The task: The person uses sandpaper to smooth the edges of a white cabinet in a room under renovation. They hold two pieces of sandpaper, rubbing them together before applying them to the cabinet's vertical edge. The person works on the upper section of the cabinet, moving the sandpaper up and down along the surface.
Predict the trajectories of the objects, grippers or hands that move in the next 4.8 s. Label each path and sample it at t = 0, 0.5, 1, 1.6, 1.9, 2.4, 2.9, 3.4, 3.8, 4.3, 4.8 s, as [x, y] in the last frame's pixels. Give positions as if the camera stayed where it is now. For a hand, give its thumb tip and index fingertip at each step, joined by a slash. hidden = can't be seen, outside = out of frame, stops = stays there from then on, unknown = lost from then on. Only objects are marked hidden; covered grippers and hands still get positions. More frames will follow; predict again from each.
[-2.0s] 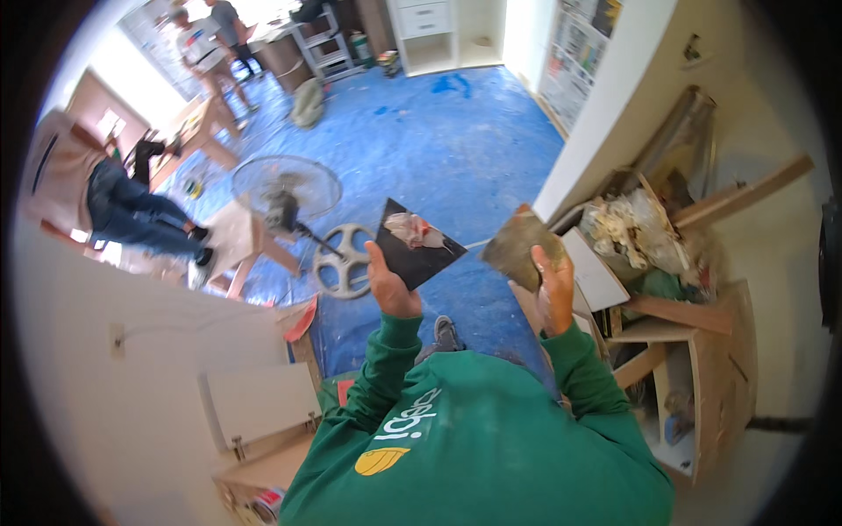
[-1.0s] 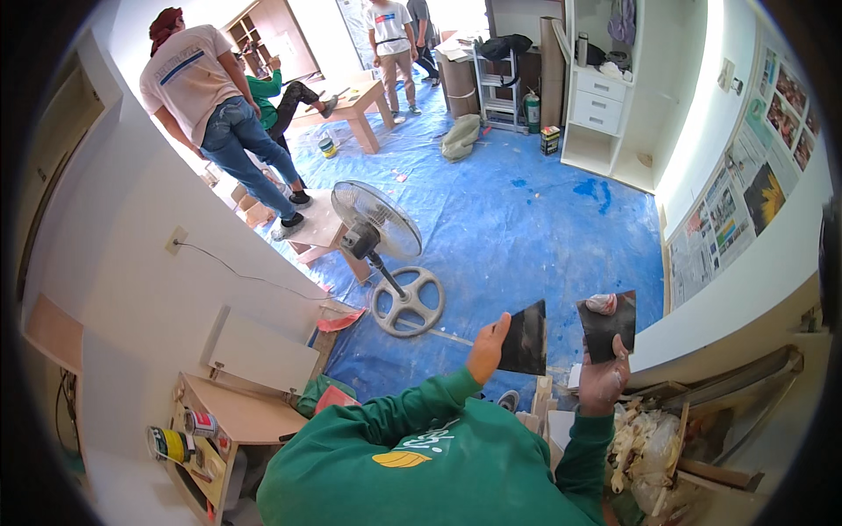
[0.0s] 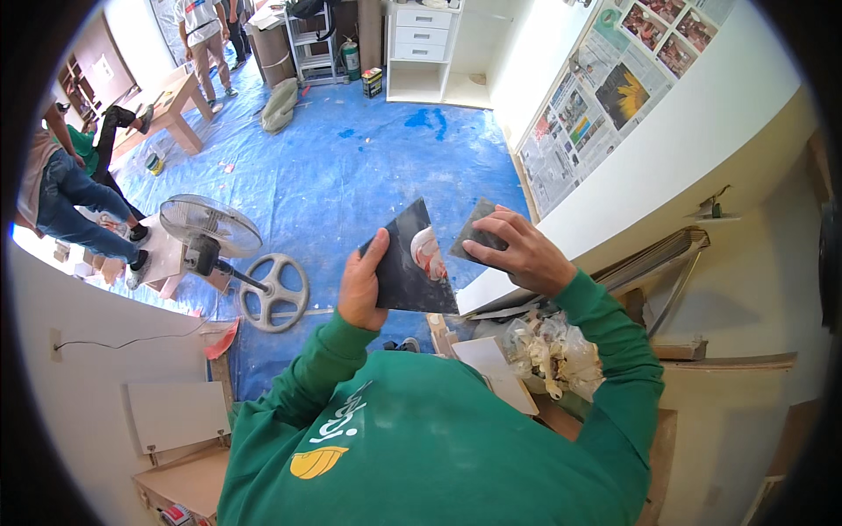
dark steel putty scraper: [410, 263] [377, 249] [367, 244] [359, 234] [376, 217] [342, 195] [363, 201] [404, 255] [395, 262] [404, 248] [421, 249]
grey steel putty scraper: [482, 233] [432, 233] [416, 253] [448, 202] [428, 220] [470, 225] [422, 226] [496, 214] [428, 266] [477, 214] [465, 225]
left hand: [382, 234]/[405, 235] [355, 216]/[381, 221] [334, 210]/[367, 214] [306, 215]/[343, 205] [326, 204]/[360, 196] [287, 202]/[315, 188] [325, 197]/[352, 203] [371, 229]/[392, 248] [379, 219]/[408, 225] [384, 214]/[402, 221] [412, 215]/[426, 222]
right hand: [499, 255]/[469, 246] [457, 273]/[429, 262] [439, 288]/[399, 288] [463, 231]/[453, 180] [420, 254]/[427, 203] [492, 216]/[484, 200] [441, 214]/[433, 207] [523, 227]/[508, 202] [434, 322]/[420, 319] [494, 249]/[461, 235] [484, 272]/[453, 247]

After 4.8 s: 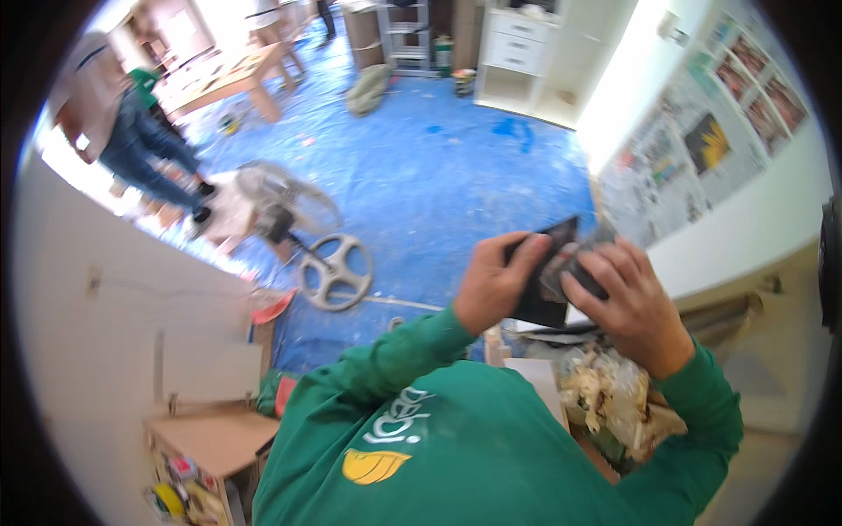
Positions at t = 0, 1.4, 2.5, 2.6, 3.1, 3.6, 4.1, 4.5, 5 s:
dark steel putty scraper: [542, 274] [427, 231] outside outside outside outside outside outside outside
grey steel putty scraper: [589, 260] [477, 246] outside outside outside outside outside outside outside
left hand: [543, 240]/[549, 248] [405, 195]/[435, 198] outside outside outside outside outside outside outside
right hand: [596, 306]/[577, 279] [463, 274]/[484, 230] outside outside outside [389, 516]/[388, 519] outside outside outside

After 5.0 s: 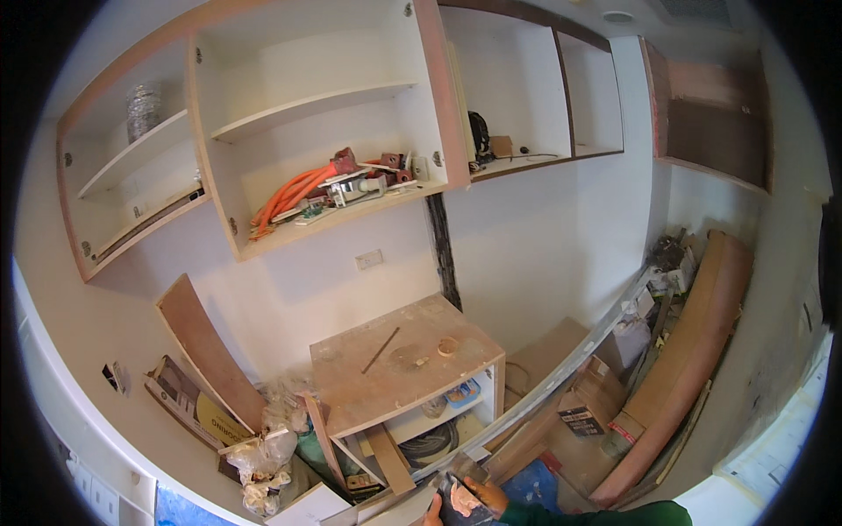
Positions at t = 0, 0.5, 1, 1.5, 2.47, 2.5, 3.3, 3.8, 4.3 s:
dark steel putty scraper: [459, 504] [460, 436] [489, 377] [514, 406] [323, 401] [330, 399] [366, 374] [384, 325] [367, 321]
grey steel putty scraper: [466, 472] [541, 398] [543, 351] [511, 357] [425, 354] [426, 348] [434, 312] [397, 301] [386, 285]
left hand: [430, 490]/[453, 490] [433, 437]/[454, 422] [475, 393]/[453, 390] [496, 404]/[497, 412] [297, 390]/[307, 397] [300, 387]/[311, 393] [340, 369]/[353, 363] [360, 317]/[377, 311] [349, 309]/[356, 314]
right hand: [463, 489]/[459, 489] [557, 388]/[544, 386] [550, 344]/[541, 342] [519, 350]/[510, 355] [432, 339]/[419, 349] [433, 334]/[419, 345] [446, 303]/[433, 307] [417, 316]/[400, 304] [406, 292]/[386, 301]

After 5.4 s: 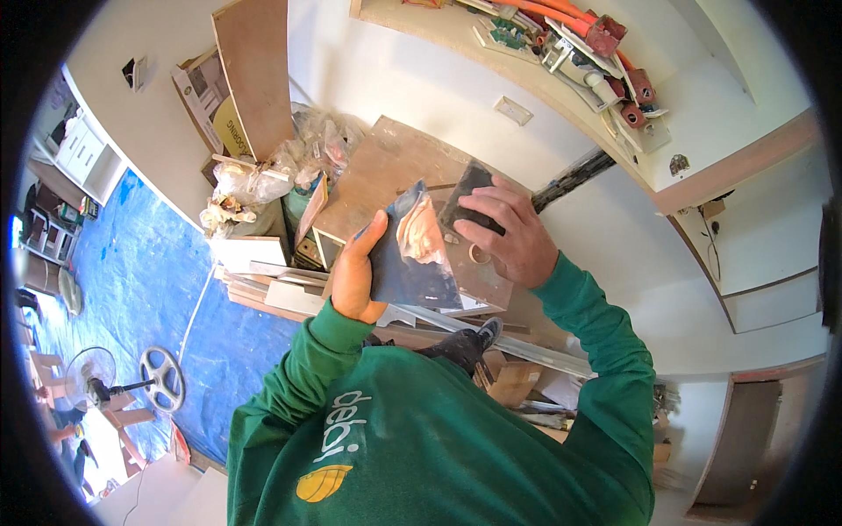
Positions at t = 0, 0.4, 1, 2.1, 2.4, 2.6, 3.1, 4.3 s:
dark steel putty scraper: [409, 252] [394, 220] [442, 225] [426, 222] [424, 218] [428, 222] [405, 200] [398, 256]
grey steel putty scraper: [476, 204] [501, 195] [492, 256] [516, 248] [521, 242] [511, 245] [483, 253] [453, 214]
left hand: [376, 211]/[407, 211] [340, 204]/[374, 189] [387, 196]/[412, 191] [383, 195]/[398, 185] [371, 189]/[400, 188] [380, 198]/[393, 185] [349, 170]/[376, 165] [429, 263]/[417, 272]
right hand: [481, 238]/[462, 225] [529, 203]/[523, 171] [494, 264]/[488, 229] [540, 276]/[530, 236] [540, 266]/[532, 226] [529, 273]/[519, 236] [506, 244]/[495, 225] [479, 205]/[464, 205]

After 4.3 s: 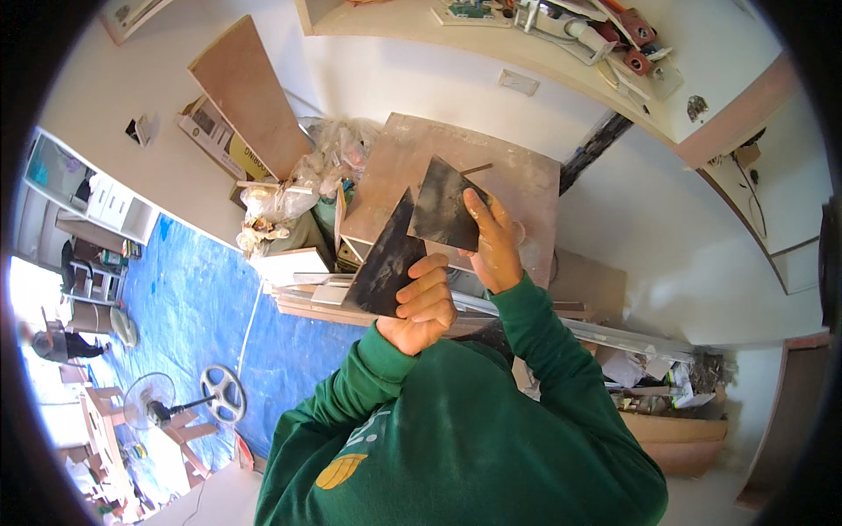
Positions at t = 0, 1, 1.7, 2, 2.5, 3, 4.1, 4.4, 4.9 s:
dark steel putty scraper: [388, 260] [440, 234] [397, 253] [399, 253] [428, 265] [416, 275] [433, 246] [419, 237] [408, 216]
grey steel putty scraper: [449, 206] [431, 276] [478, 265] [477, 264] [474, 263] [514, 199] [480, 213] [482, 169] [448, 180]
left hand: [421, 262]/[410, 273] [433, 281]/[446, 284] [343, 256]/[375, 247] [353, 259]/[381, 256] [404, 262]/[416, 275] [376, 257]/[394, 285] [397, 215]/[425, 208] [383, 210]/[407, 207] [386, 188]/[412, 204]
right hand: [473, 192]/[459, 194] [444, 261]/[437, 252] [504, 259]/[502, 243] [498, 258]/[500, 241] [493, 254]/[491, 242] [540, 214]/[523, 204] [494, 248]/[466, 228] [511, 209]/[475, 198] [495, 209]/[459, 199]

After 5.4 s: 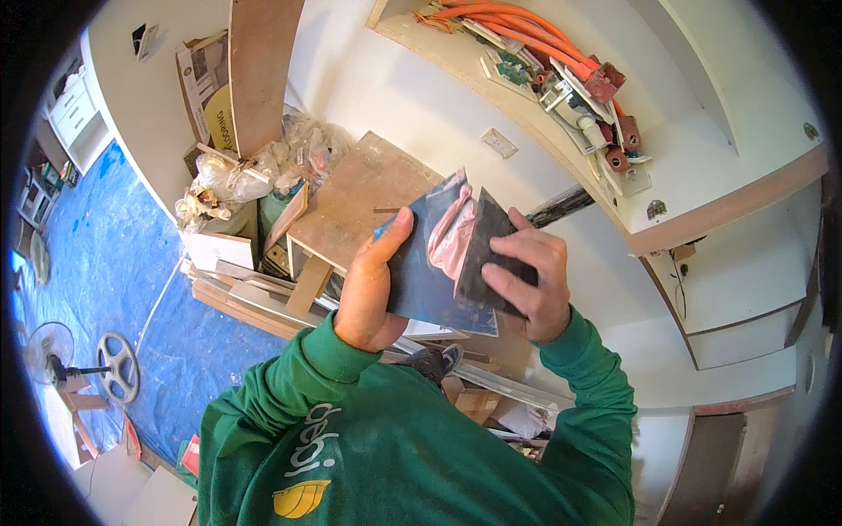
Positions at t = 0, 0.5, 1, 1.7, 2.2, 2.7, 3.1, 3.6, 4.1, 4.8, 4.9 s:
dark steel putty scraper: [434, 256] [403, 218] [428, 228] [399, 215] [428, 235] [451, 270] [440, 318] [428, 279] [431, 278] [432, 249] [447, 274]
grey steel putty scraper: [497, 255] [525, 222] [506, 264] [496, 271] [482, 276] [502, 280] [521, 280] [479, 353] [503, 245] [496, 281] [509, 264]
left hand: [403, 211]/[441, 212] [354, 193]/[379, 179] [384, 198]/[412, 197] [345, 200]/[353, 188] [404, 230]/[414, 224] [454, 280]/[438, 285] [423, 315]/[420, 305] [407, 246]/[438, 258] [410, 236]/[425, 237] [425, 226]/[452, 229] [428, 235]/[455, 237]
right hand: [481, 298]/[480, 272] [538, 237]/[536, 210] [494, 295]/[524, 242] [523, 284]/[500, 272] [504, 283]/[505, 258] [519, 291]/[519, 265] [547, 296]/[530, 269] [477, 388]/[477, 375] [509, 275]/[493, 253] [498, 315]/[484, 295] [506, 300]/[497, 277]

